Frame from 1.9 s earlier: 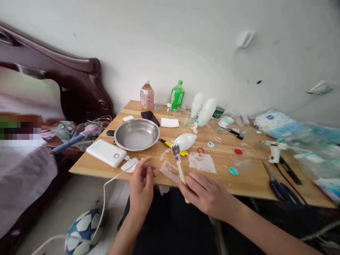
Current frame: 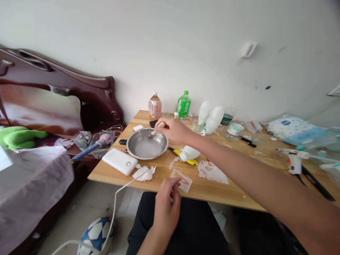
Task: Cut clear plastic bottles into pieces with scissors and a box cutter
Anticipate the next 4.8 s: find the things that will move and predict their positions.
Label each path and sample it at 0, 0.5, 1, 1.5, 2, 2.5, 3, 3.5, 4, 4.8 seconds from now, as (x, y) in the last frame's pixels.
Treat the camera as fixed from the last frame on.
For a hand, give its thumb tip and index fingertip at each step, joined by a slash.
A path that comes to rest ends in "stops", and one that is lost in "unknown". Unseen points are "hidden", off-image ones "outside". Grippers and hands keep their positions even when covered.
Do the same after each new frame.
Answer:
wooden-handled paintbrush: (157, 130) (149, 133) (156, 130) (163, 129) (223, 132) (218, 142) (227, 140) (228, 138) (236, 132) (212, 142)
tissue-covered plastic bottle: (190, 153) (190, 153) (190, 153) (190, 153) (196, 137) (201, 139) (202, 141) (210, 132) (211, 122) (203, 120)
left hand: (175, 187)/(182, 180) (179, 172)/(180, 161) (183, 166)/(181, 154) (180, 162)/(181, 153) (181, 159)/(180, 152) (181, 157)/(180, 151) (183, 159)/(177, 151) (188, 143)/(177, 131) (195, 116)/(190, 109) (199, 112)/(198, 106)
right hand: (156, 129)/(155, 130) (148, 135)/(147, 137) (156, 129)/(155, 131) (165, 127)/(162, 130) (235, 131)/(228, 130) (230, 137)/(221, 141) (239, 137)/(231, 141) (240, 135)/(232, 138) (249, 132)/(240, 133) (218, 148)/(211, 144)

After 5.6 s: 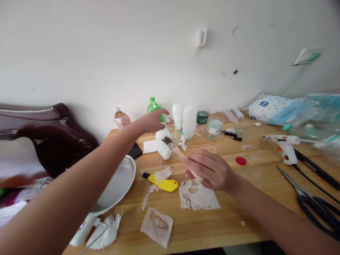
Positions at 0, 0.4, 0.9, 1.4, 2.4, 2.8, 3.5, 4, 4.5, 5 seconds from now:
wooden-handled paintbrush: (182, 157) (180, 168) (179, 159) (180, 149) (114, 170) (112, 174) (112, 178) (118, 192) (134, 191) (171, 147)
tissue-covered plastic bottle: (164, 143) (165, 140) (165, 139) (162, 139) (160, 142) (158, 140) (157, 142) (159, 143) (157, 140) (159, 139)
left hand: (163, 127)/(168, 116) (167, 126)/(169, 117) (164, 124)/(168, 114) (156, 124)/(161, 116) (158, 127)/(166, 119) (154, 126)/(163, 119) (153, 126)/(164, 120) (151, 127)/(163, 120) (150, 124)/(157, 117) (151, 122)/(158, 116)
right hand: (190, 171)/(180, 165) (185, 176)/(178, 173) (182, 168)/(176, 163) (187, 163)/(180, 156) (110, 175)/(115, 177) (113, 173)/(112, 175) (114, 181)/(106, 179) (126, 195)/(114, 195) (146, 200)/(132, 192) (177, 159)/(171, 151)

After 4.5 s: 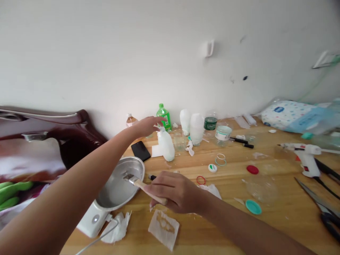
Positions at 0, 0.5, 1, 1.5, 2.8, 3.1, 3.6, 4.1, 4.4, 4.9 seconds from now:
wooden-handled paintbrush: (144, 188) (178, 150) (184, 154) (185, 166) (180, 165) (182, 148) (190, 141) (184, 160) (182, 146) (180, 165)
left hand: (159, 129)/(166, 122) (160, 127)/(167, 121) (160, 127)/(169, 122) (162, 127)/(169, 121) (161, 128)/(168, 122) (162, 129)/(171, 124) (159, 126)/(170, 126) (158, 125)/(168, 126) (162, 127)/(169, 120) (165, 129)/(171, 117)
right hand: (155, 197)/(143, 189) (185, 162)/(178, 154) (189, 164)/(182, 156) (188, 169)/(183, 168) (187, 170)/(178, 165) (190, 155)/(179, 148) (195, 153)/(189, 145) (189, 163)/(183, 162) (185, 155)/(181, 147) (183, 171)/(178, 167)

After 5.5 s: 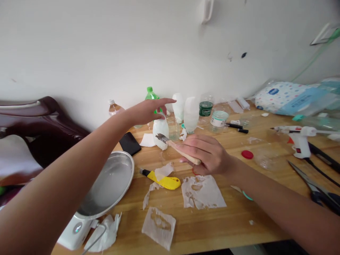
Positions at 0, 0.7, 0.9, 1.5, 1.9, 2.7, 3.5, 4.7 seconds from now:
wooden-handled paintbrush: (178, 149) (168, 159) (170, 163) (167, 159) (162, 152) (172, 153) (177, 142) (164, 141)
left hand: (164, 117)/(175, 102) (163, 119)/(169, 104) (164, 119)/(168, 104) (164, 114)/(162, 104) (164, 112)/(160, 103) (161, 112)/(159, 101) (161, 115)/(161, 101) (160, 117)/(160, 105)
right hand: (182, 159)/(176, 150) (170, 169)/(167, 163) (173, 172)/(168, 167) (171, 168)/(166, 163) (169, 163)/(162, 159) (179, 163)/(170, 158) (184, 151)/(174, 145) (167, 154)/(162, 148)

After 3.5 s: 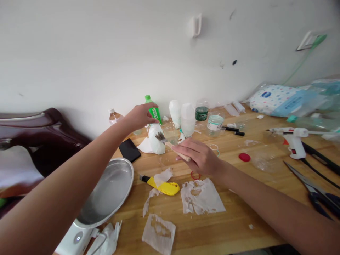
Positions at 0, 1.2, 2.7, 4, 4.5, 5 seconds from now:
wooden-handled paintbrush: (173, 147) (161, 147) (165, 139) (207, 157) (203, 158) (187, 168)
left hand: (158, 122)/(158, 109) (157, 124)/(157, 113) (151, 110)/(152, 108) (155, 148)/(141, 138) (158, 145)/(143, 139) (158, 141)/(138, 131)
right hand: (180, 156)/(171, 151) (164, 160)/(159, 154) (172, 148)/(161, 141) (217, 165)/(214, 153) (216, 166)/(215, 155) (202, 176)/(196, 166)

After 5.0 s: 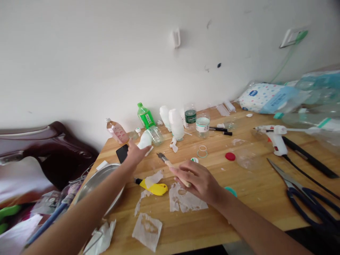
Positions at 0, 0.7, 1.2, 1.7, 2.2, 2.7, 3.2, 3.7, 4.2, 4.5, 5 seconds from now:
wooden-handled paintbrush: (174, 170) (126, 182) (116, 189) stops
tissue-covered plastic bottle: (146, 140) (144, 144) (144, 144) (143, 142) (146, 145) (147, 145) (145, 144) (139, 143) (126, 145) (127, 149) (132, 153)
folded white tissue sheet: (139, 150) (139, 150) (139, 150) (139, 150) (140, 151) (141, 151) (141, 153) (142, 153) (139, 153) (135, 147) (121, 140)
left hand: (149, 146)/(131, 138) (66, 150)/(43, 137) (132, 158)/(133, 158) (132, 155)/(131, 142) (144, 159)/(142, 135) (143, 155)/(139, 134) (138, 154)/(137, 137) (136, 149)/(140, 141) (135, 146)/(139, 141) (128, 141)/(132, 136) (117, 140)/(121, 131)
right hand: (181, 177)/(173, 169) (117, 169)/(122, 174) (138, 131)/(139, 128) (144, 131)/(145, 129) (141, 134)/(141, 131) (140, 136)/(141, 133) (137, 134)/(138, 131) (140, 131)/(136, 127) (138, 142)/(128, 135) (144, 155)/(126, 144) (151, 160)/(130, 149)

